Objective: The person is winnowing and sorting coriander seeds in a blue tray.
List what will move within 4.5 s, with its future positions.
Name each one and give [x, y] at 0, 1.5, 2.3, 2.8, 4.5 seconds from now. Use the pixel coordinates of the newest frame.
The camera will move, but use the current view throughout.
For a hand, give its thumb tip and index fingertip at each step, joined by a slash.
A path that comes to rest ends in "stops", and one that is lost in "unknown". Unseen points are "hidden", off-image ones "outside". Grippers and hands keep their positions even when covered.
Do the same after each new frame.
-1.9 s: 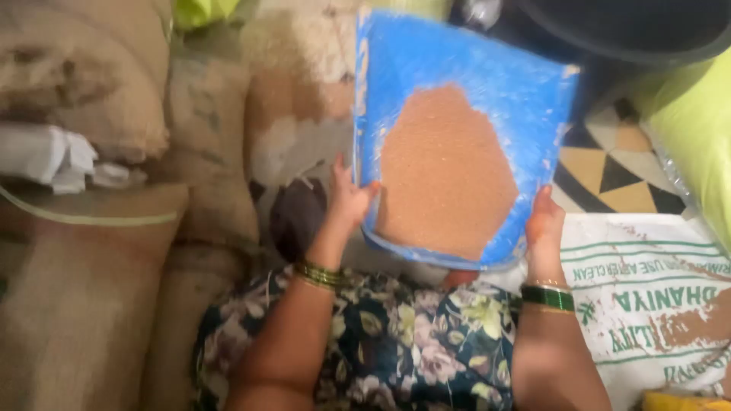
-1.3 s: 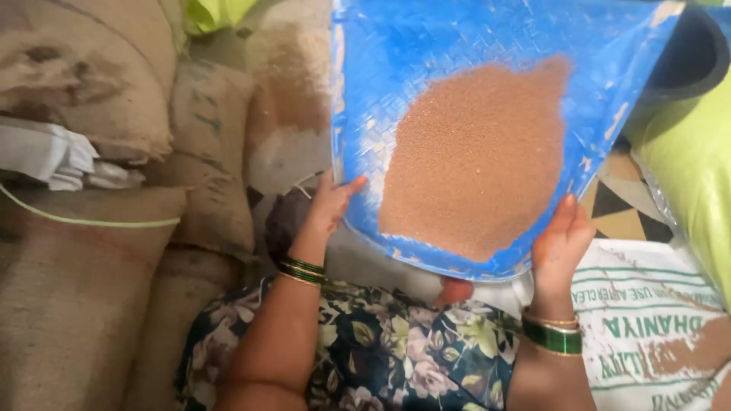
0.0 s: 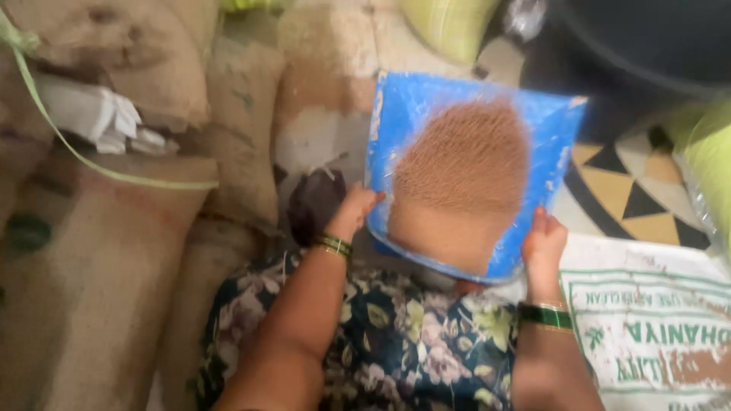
blue winnowing tray with seeds: [466, 177] [505, 142] [464, 195] stops
left hand: [383, 193]/[381, 186] [409, 170]/[408, 150] [386, 203]/[377, 194] [384, 204]/[386, 198] [386, 198]/[387, 195]
right hand: [541, 209]/[534, 224] [559, 207]/[558, 200] [528, 226]/[524, 222] [524, 230]/[526, 223] [531, 229]/[533, 220]

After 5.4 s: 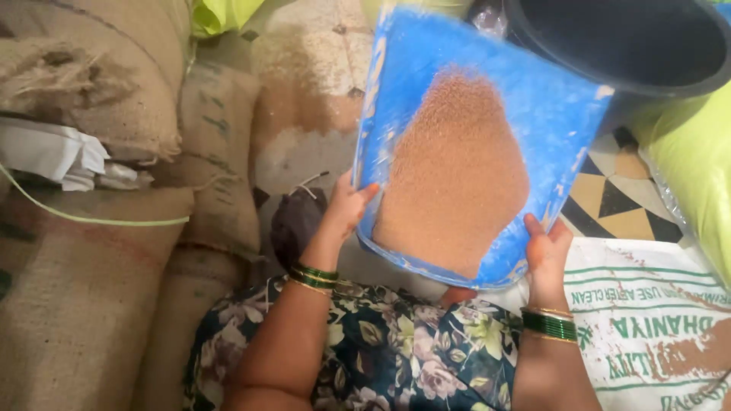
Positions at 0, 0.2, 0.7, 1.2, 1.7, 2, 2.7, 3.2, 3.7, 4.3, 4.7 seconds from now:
blue winnowing tray with seeds: [468, 158] [438, 213] [440, 207] [449, 188] [457, 182] [454, 181] [477, 159] [483, 154] [474, 169] [471, 173] [463, 178]
left hand: [375, 188]/[373, 174] [363, 208]/[361, 205] [365, 216]/[366, 212] [367, 209]/[366, 200] [372, 204]/[369, 195] [374, 202]/[378, 191] [373, 197]/[372, 185] [373, 193]/[371, 176] [377, 200]/[377, 188] [390, 200]/[387, 181] [379, 200]/[372, 177]
right hand: [523, 216]/[527, 205] [502, 230]/[502, 222] [504, 229]/[503, 220] [512, 225]/[515, 216] [520, 222]/[523, 211] [515, 229]/[513, 221] [532, 225]/[536, 210] [536, 225]/[542, 213] [530, 236]/[533, 220] [524, 238]/[525, 223] [523, 239]/[525, 225]

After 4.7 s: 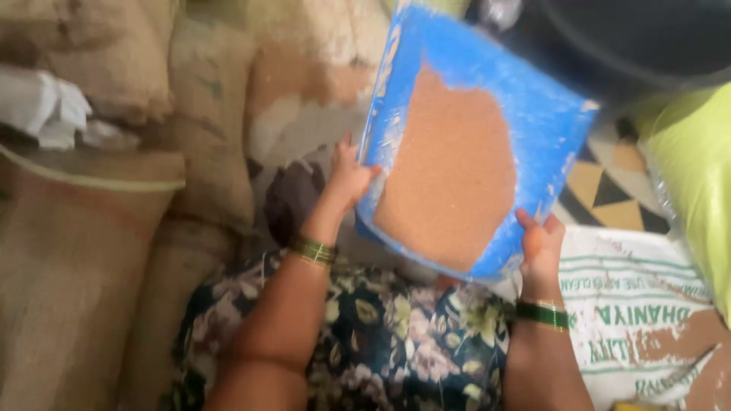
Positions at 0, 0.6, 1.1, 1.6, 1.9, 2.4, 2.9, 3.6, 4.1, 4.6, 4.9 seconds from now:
blue winnowing tray with seeds: [464, 151] [483, 140] [468, 157] [457, 177] [443, 205] [451, 195] [463, 184] [489, 273] [484, 282] [475, 273] [480, 278]
left hand: [377, 168]/[372, 145] [378, 167]/[379, 155] [378, 176]/[379, 168] [376, 185]/[378, 178] [371, 195]/[373, 193] [379, 191]/[380, 188] [382, 188]/[386, 182] [408, 210]/[411, 198] [404, 218]/[408, 195] stops
right hand: [517, 215]/[520, 202] [532, 209]/[540, 194] [523, 216]/[528, 203] [514, 222]/[513, 213] [506, 231]/[505, 223] [512, 234]/[508, 224] [524, 227]/[525, 214] [589, 328]/[602, 323] [471, 288]/[466, 278] [529, 242]/[534, 230] [498, 288]/[495, 281]

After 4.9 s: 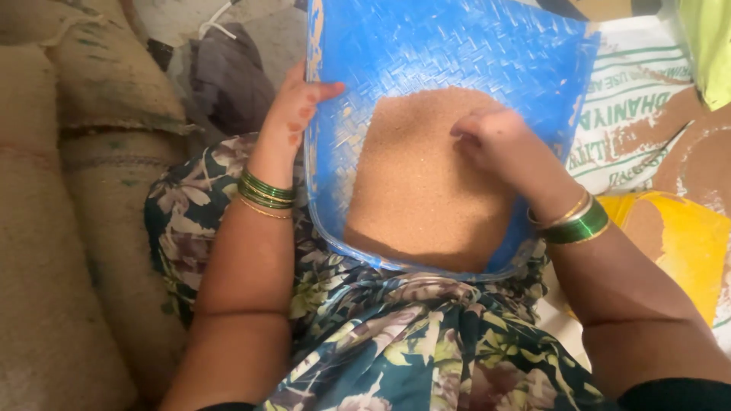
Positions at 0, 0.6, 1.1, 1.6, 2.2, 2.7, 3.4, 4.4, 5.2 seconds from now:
right hand: [463, 140]/[459, 134] [427, 164]/[421, 157] [442, 165]/[433, 155] [448, 126]/[436, 119] [477, 127]/[450, 102] [481, 167]/[453, 168] [422, 37]/[418, 31] [415, 131]/[408, 116] [505, 168]/[495, 167]

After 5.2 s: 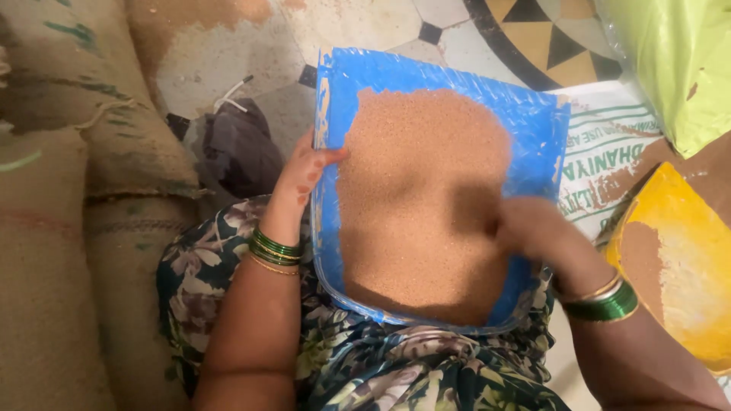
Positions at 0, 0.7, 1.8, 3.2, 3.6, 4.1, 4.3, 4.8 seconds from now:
left hand: [344, 154]/[344, 124] [346, 154]/[345, 124] [344, 153]/[344, 124] [333, 121]/[343, 108] [335, 122]/[344, 107] [337, 125]/[347, 113] stops
right hand: [499, 224]/[490, 222] [455, 107]/[434, 99] [464, 83]/[458, 48] [406, 229]/[396, 221] [429, 196]/[428, 208] [406, 245]/[398, 233] [411, 220]/[404, 216] [367, 248]/[355, 237]

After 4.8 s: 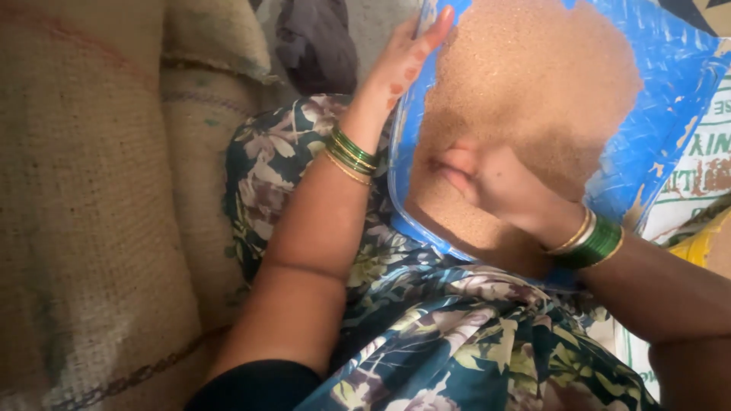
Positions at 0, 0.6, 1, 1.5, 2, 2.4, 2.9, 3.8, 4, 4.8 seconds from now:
blue winnowing tray with seeds: [540, 131] [539, 132] [528, 127] [529, 127] [524, 128] stops
left hand: [448, 18]/[454, 14] [446, 18]/[452, 12] [434, 32]/[438, 21] [438, 32]/[439, 21] [436, 31]/[436, 20] [437, 33]/[438, 14] stops
right hand: [444, 177]/[434, 162] [504, 143]/[508, 99] [443, 149]/[428, 107] [508, 208]/[487, 194] [562, 49]/[544, 40] [566, 14]/[563, 5] [513, 27]/[512, 19] outside [550, 2]/outside [516, 25]/[515, 19]

